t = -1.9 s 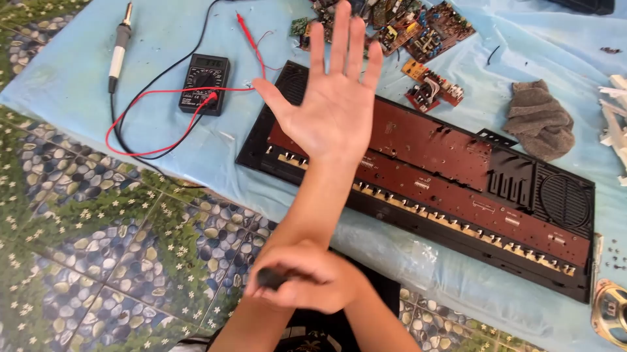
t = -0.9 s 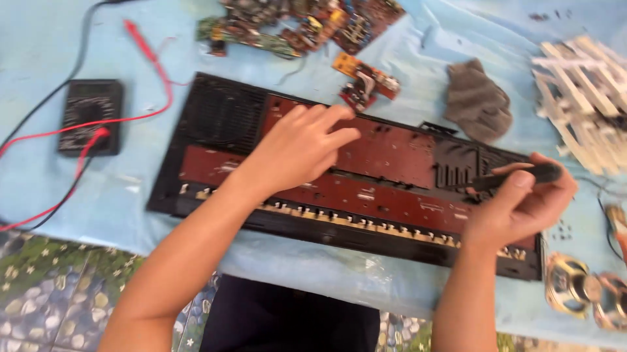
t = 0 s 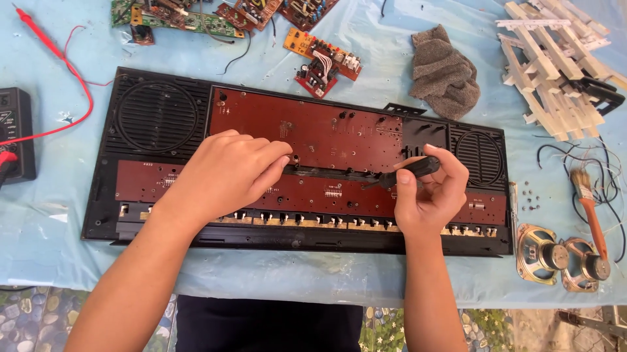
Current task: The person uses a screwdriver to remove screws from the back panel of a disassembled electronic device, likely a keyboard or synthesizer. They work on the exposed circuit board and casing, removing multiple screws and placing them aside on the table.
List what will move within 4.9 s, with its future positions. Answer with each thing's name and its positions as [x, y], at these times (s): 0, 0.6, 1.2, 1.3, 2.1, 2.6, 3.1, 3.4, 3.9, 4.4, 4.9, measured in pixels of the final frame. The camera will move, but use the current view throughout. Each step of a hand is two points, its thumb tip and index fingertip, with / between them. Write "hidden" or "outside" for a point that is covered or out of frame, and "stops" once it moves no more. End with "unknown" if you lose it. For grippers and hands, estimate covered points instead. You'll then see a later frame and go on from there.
black-handled screwdriver: [400, 175] [390, 179] [366, 190] [363, 192] [324, 206] [319, 207] [291, 198] [296, 199] [278, 203] [275, 196] [274, 204]
left hand: [284, 156]/[280, 163] [284, 158]/[281, 163] [283, 157]/[281, 162] [284, 156]/[280, 162] [282, 156]/[281, 160] [282, 156]/[282, 159] [277, 153]/[277, 156] [269, 142]/[268, 147] [266, 141]/[266, 145] [269, 144]/[267, 147] [270, 146]/[270, 146]
right hand: [405, 169]/[428, 150] [388, 181]/[395, 162] [371, 192]/[371, 174] [368, 193]/[367, 175] [334, 212]/[337, 193] [329, 216]/[326, 175] [311, 199]/[291, 178] [303, 207]/[303, 176] [288, 207]/[285, 180] [283, 197]/[283, 170] [277, 211]/[283, 184]

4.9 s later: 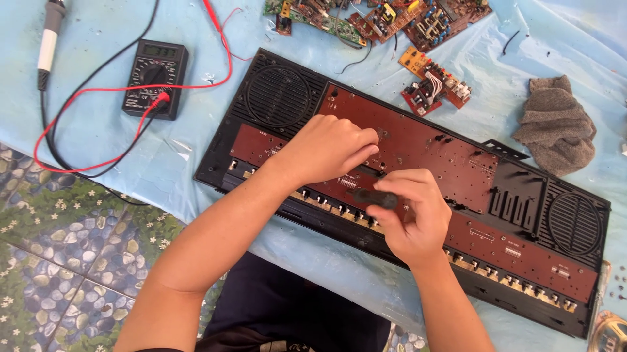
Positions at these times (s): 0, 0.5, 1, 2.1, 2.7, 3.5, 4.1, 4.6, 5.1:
black-handled screwdriver: [368, 197] [370, 202] [372, 191] [370, 191] [371, 190] [369, 188] [375, 180] [379, 177] [379, 175]
left hand: [371, 146]/[368, 145] [369, 147]/[366, 147] [369, 146]/[366, 149] [372, 151]/[360, 154] [369, 150]/[355, 155] [372, 149]/[357, 155] [371, 148]/[361, 154] [371, 153]/[367, 152] [371, 149]/[368, 147]
right hand: [371, 203]/[382, 181] [362, 212]/[388, 190] [379, 198]/[381, 175] [375, 199]/[372, 165] [375, 197]/[373, 170] [379, 196]/[372, 169] [397, 181]/[386, 153] [401, 180]/[391, 150] [405, 176]/[392, 148]

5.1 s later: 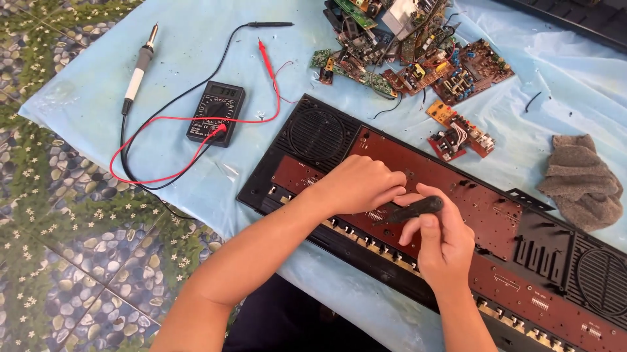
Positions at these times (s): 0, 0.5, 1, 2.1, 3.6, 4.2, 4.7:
black-handled screwdriver: [407, 212] [408, 211] [409, 211] [406, 212] [395, 234] [403, 222] [394, 227]
right hand: [431, 214]/[419, 188] [433, 213]/[422, 186] [435, 212]/[423, 186] [433, 213]/[423, 187] [385, 240]/[401, 221] [404, 226]/[419, 211] [403, 234]/[399, 213]

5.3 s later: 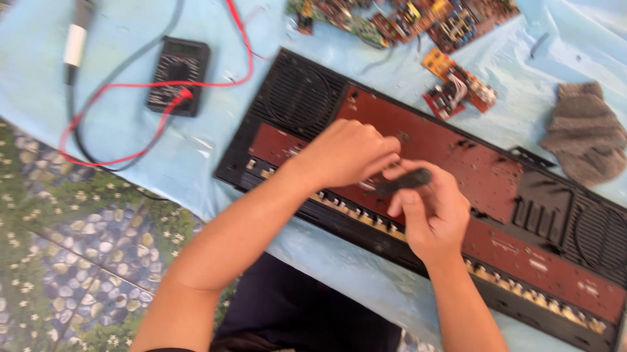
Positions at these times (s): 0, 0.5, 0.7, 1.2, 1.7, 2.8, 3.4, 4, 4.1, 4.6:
black-handled screwdriver: [397, 184] [394, 195] [392, 189] [393, 185] [423, 205] outside [625, 256] [617, 257] stops
right hand: [409, 188]/[406, 163] [384, 202]/[403, 185] [403, 192]/[395, 171] [406, 192]/[404, 162] [409, 210]/[421, 185] outside [624, 244]/outside outside outside outside

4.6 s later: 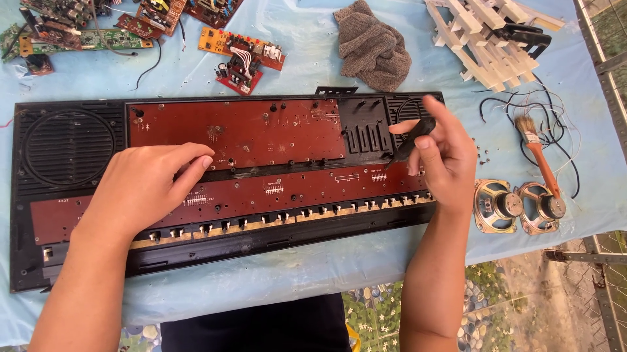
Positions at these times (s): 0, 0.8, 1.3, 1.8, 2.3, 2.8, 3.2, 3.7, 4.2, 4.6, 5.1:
right hand: [424, 137]/[429, 100] [413, 138]/[444, 131] [423, 133]/[414, 117] [423, 134]/[420, 126] [440, 139]/[417, 124] [425, 142]/[424, 138] [420, 139]/[433, 146] [422, 140]/[432, 140] [422, 140]/[433, 141] [418, 138]/[422, 129] [406, 139]/[421, 137]

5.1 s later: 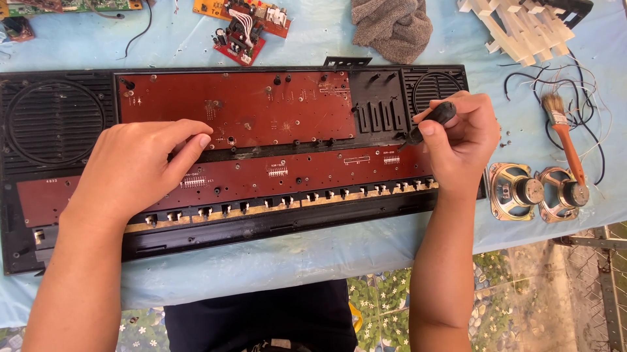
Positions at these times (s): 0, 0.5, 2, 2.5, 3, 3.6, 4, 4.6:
black-handled screwdriver: [424, 127] [428, 129] [430, 132] [430, 129] [435, 127] [504, 115] [486, 117] [478, 112]
left hand: [200, 137]/[204, 133] [200, 138]/[205, 134] [200, 138]/[205, 134] [201, 139]/[205, 133] [202, 141]/[207, 131] [203, 150]/[207, 133] [203, 143]/[211, 133] [209, 144]/[213, 134]
right hand: [426, 118]/[442, 116] [420, 119]/[453, 122] [433, 115]/[459, 123] [428, 116]/[455, 123] [438, 115]/[451, 117] [523, 121]/[537, 106] [511, 118]/[514, 102] [510, 106]/[508, 96]

